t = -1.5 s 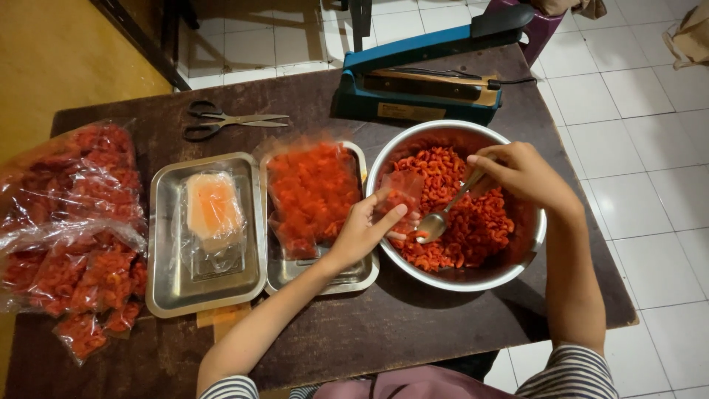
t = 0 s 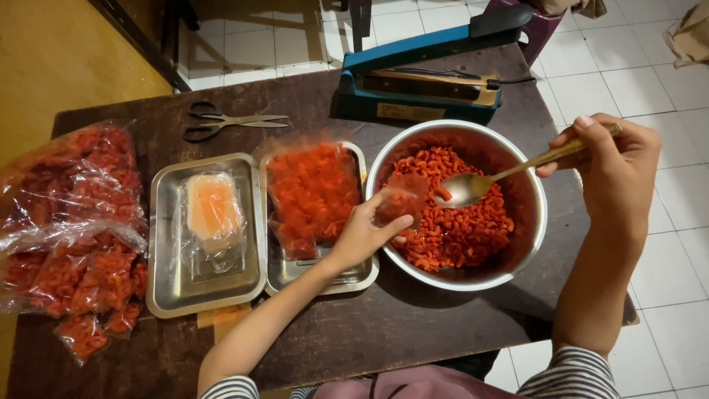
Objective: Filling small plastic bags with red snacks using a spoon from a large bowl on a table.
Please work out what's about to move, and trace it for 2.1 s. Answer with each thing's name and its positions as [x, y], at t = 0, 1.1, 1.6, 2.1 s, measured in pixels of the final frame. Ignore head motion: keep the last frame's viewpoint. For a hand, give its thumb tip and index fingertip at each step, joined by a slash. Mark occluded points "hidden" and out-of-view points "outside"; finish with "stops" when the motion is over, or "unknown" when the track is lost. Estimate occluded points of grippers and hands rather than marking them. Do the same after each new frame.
metal spoon: [512, 171] [452, 198] [446, 200] [458, 207]
small clear plastic bag of red snacks: [404, 199] [404, 215] [408, 215] [412, 220]
left hand: [410, 220]/[412, 197] [414, 225]/[421, 204] [416, 227]/[422, 204] [420, 235]/[427, 212]
right hand: [575, 120]/[561, 145] [510, 195]/[492, 191] [494, 223]/[486, 209] [530, 243]/[510, 218]

